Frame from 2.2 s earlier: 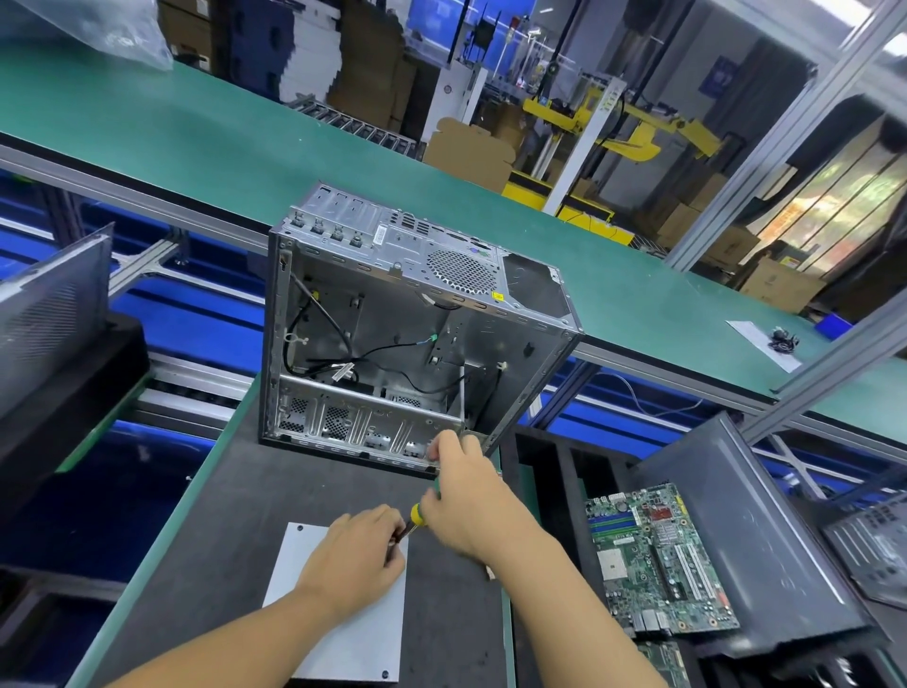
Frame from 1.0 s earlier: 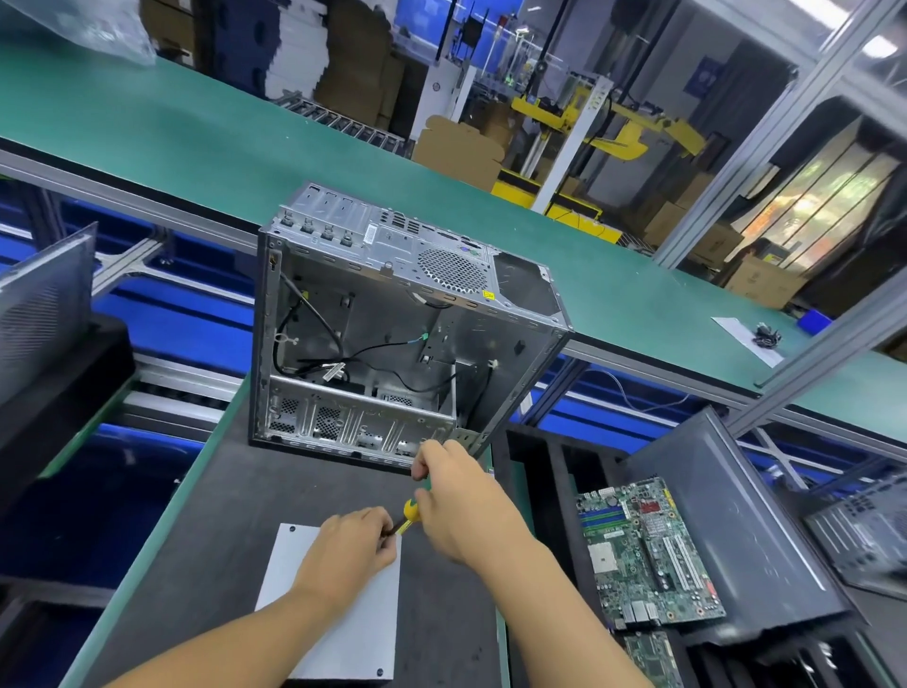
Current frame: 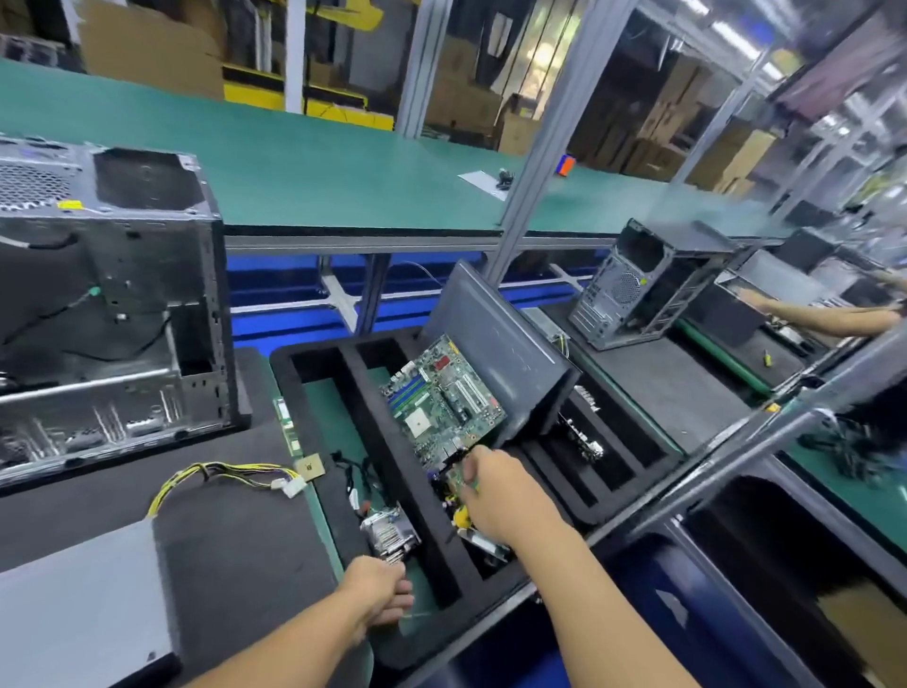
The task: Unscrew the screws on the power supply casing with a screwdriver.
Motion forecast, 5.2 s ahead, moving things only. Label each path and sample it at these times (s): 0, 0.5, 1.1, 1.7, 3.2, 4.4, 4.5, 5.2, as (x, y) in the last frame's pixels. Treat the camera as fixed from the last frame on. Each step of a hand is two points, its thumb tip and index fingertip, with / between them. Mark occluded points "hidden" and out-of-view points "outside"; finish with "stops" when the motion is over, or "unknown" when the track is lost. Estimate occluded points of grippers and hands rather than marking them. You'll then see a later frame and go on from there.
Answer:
green and yellow screwdriver: (462, 514) (360, 493) (152, 510) (120, 508) (115, 511) stops
grey power supply with yellow cables: (78, 613) (78, 613) (38, 582) (24, 591) (31, 596) (35, 597) stops
left hand: (399, 578)/(404, 583) (311, 536)/(319, 521) (175, 548)/(175, 510) (157, 549)/(151, 552) (138, 569)/(162, 515) stops
right hand: (464, 485)/(466, 472) (352, 456)/(362, 442) (146, 465)/(159, 460) (103, 472)/(123, 458) (107, 496)/(115, 473) (102, 470)/(130, 463) (117, 493)/(119, 468) (91, 461)/(132, 458)

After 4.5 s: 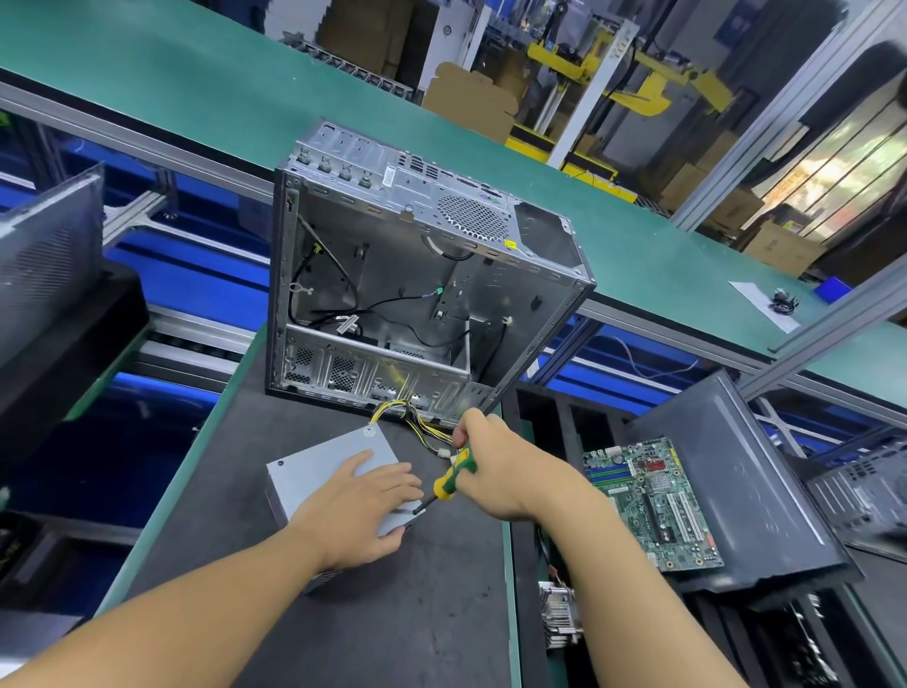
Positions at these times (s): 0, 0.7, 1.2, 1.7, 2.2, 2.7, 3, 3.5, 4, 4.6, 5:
left hand: (403, 522)/(423, 485) (402, 524)/(420, 489) (402, 523)/(421, 487) (401, 524)/(420, 487) (404, 528)/(420, 476) (409, 529)/(417, 490) (409, 533)/(417, 484) (409, 530)/(416, 486) (410, 521)/(415, 502) stops
right hand: (454, 470)/(458, 450) (448, 437)/(466, 446) (444, 431)/(470, 442) (448, 432)/(474, 447) (452, 447)/(464, 444) (444, 455)/(447, 435) (444, 428)/(472, 435) (439, 438)/(453, 438) (439, 457)/(420, 439) (430, 441)/(446, 430) (434, 449)/(447, 429)

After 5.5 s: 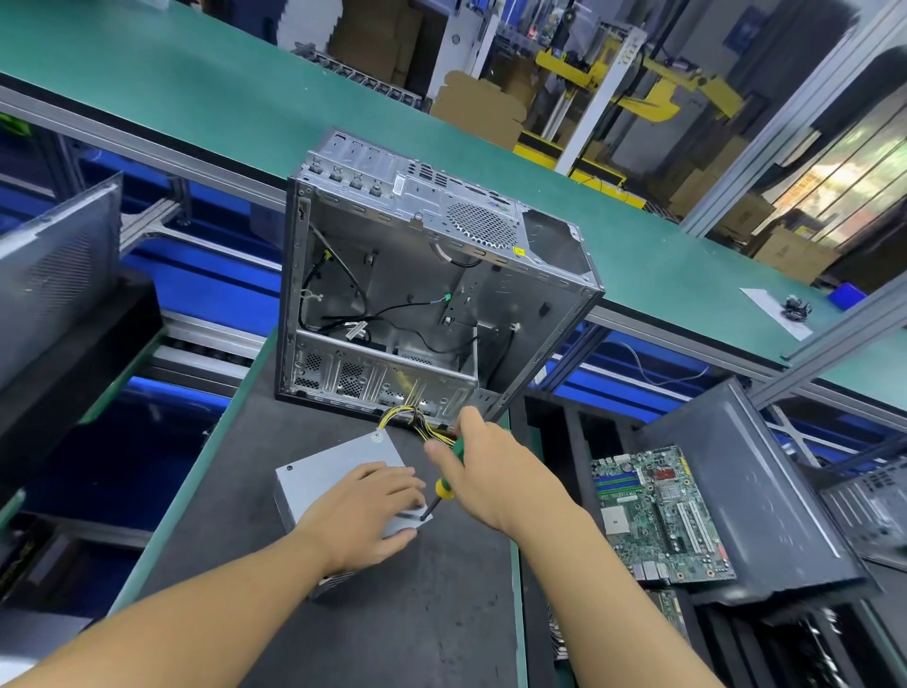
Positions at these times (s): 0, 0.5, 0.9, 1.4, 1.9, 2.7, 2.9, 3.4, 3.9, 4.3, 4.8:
right hand: (432, 440)/(459, 443) (443, 437)/(459, 448) (439, 440)/(461, 439) (450, 449)/(455, 439) (448, 468)/(450, 442) (454, 461)/(454, 433) (441, 439)/(458, 439) (453, 435)/(460, 430) (454, 455)/(456, 431) (456, 452)/(457, 435) (451, 444)/(459, 441)

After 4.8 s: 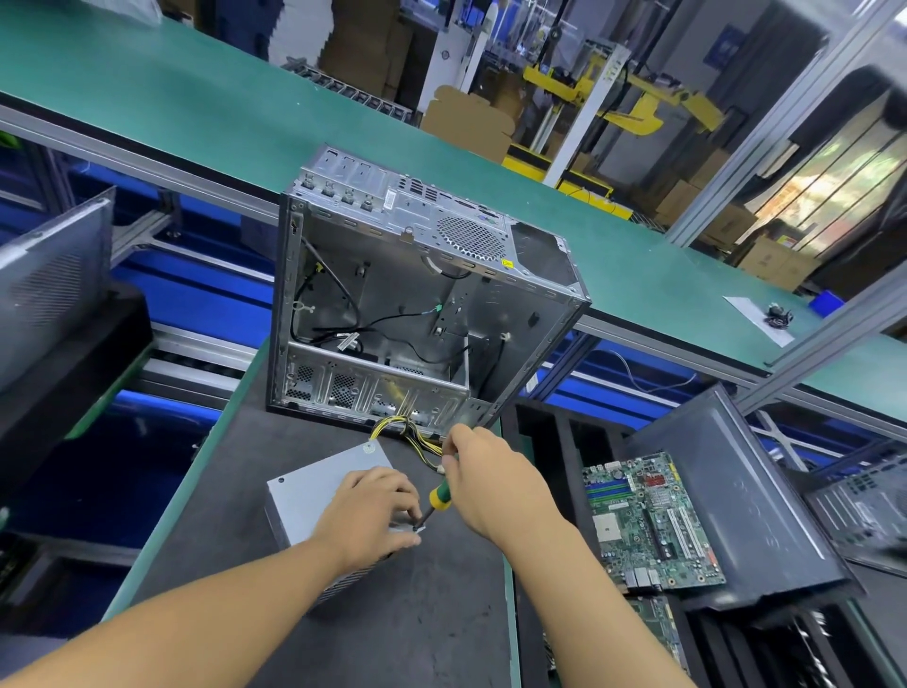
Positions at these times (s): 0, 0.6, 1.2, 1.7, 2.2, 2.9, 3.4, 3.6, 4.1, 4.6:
green and yellow screwdriver: (441, 496) (620, 584) (671, 644) (491, 513) (497, 503) (463, 516) (463, 520) (461, 524) (461, 527) (451, 533)
grey power supply with yellow cables: (344, 518) (337, 516) (337, 516) (345, 523) (370, 513) stops
left hand: (424, 540)/(418, 521) outside (540, 627)/(549, 638) (385, 568)/(405, 470) (439, 501)/(413, 432) (427, 556)/(429, 548) (429, 554)/(429, 545) (428, 557)/(430, 546) (427, 561)/(432, 554) (407, 542)/(433, 505)
right hand: (443, 453)/(451, 450) (641, 538)/(638, 539) (692, 589)/(693, 594) (505, 480)/(511, 470) (502, 470)/(509, 462) (483, 474)/(477, 476) (479, 476)/(478, 477) (465, 479)/(485, 483) (463, 482)/(483, 486) (457, 492)/(470, 496)

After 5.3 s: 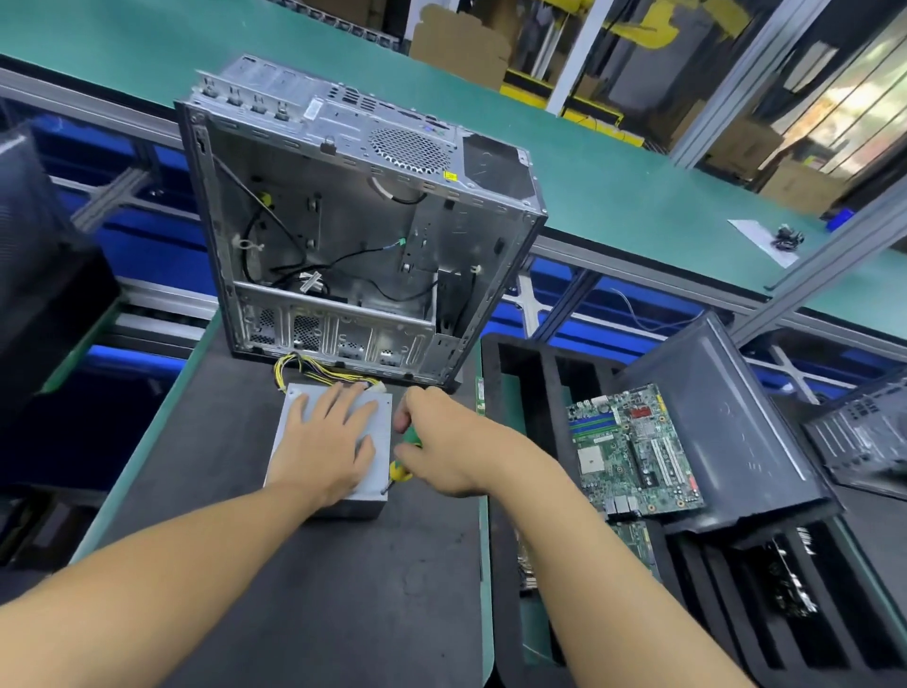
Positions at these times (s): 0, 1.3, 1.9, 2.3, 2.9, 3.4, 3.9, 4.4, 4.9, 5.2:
left hand: (363, 437)/(364, 409) (360, 435)/(368, 404) (360, 434)/(367, 402) (360, 436)/(367, 402) (361, 438)/(366, 405) (361, 436)/(365, 400) (361, 435)/(369, 406) (363, 437)/(369, 405) (365, 441)/(370, 404) (372, 460)/(381, 437)
right hand: (399, 443)/(403, 428) (383, 417)/(423, 412) (389, 430)/(410, 416) (386, 427)/(417, 412) (396, 438)/(401, 427) (390, 440)/(389, 421) (398, 435)/(404, 414) (399, 425)/(403, 407) (405, 425)/(404, 414) (398, 409)/(420, 411)

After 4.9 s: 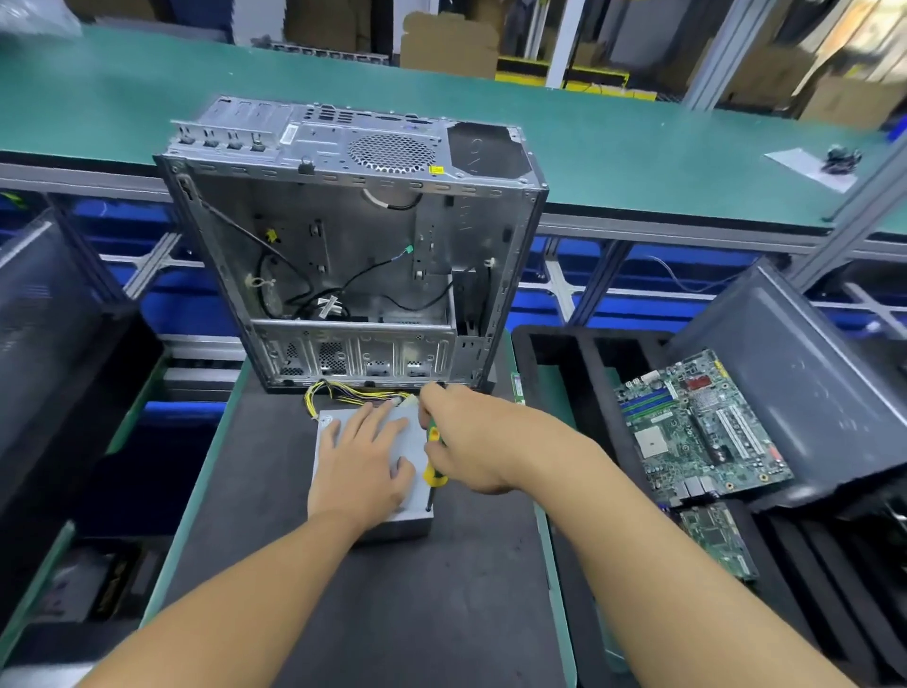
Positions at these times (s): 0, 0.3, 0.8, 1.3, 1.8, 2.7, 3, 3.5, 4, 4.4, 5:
green and yellow screwdriver: (435, 471) (433, 478) (438, 481) (442, 484) (446, 486) (443, 493) (445, 498) (446, 496) (439, 485) (443, 482) (445, 489)
left hand: (402, 458)/(402, 419) (411, 476)/(417, 452) (415, 518)/(432, 504) (421, 526)/(434, 509) (414, 535)/(443, 503) (416, 558)/(414, 488) (360, 503)/(362, 518) (408, 514)/(394, 449) stops
right hand: (431, 438)/(429, 426) (421, 422)/(444, 421) (428, 422)/(457, 412) (408, 432)/(424, 418) (447, 438)/(449, 419) (433, 466)/(435, 446) (423, 462)/(433, 441) (427, 431)/(452, 420) (441, 456)/(439, 432) (445, 454)/(438, 435) (418, 441)/(452, 430)

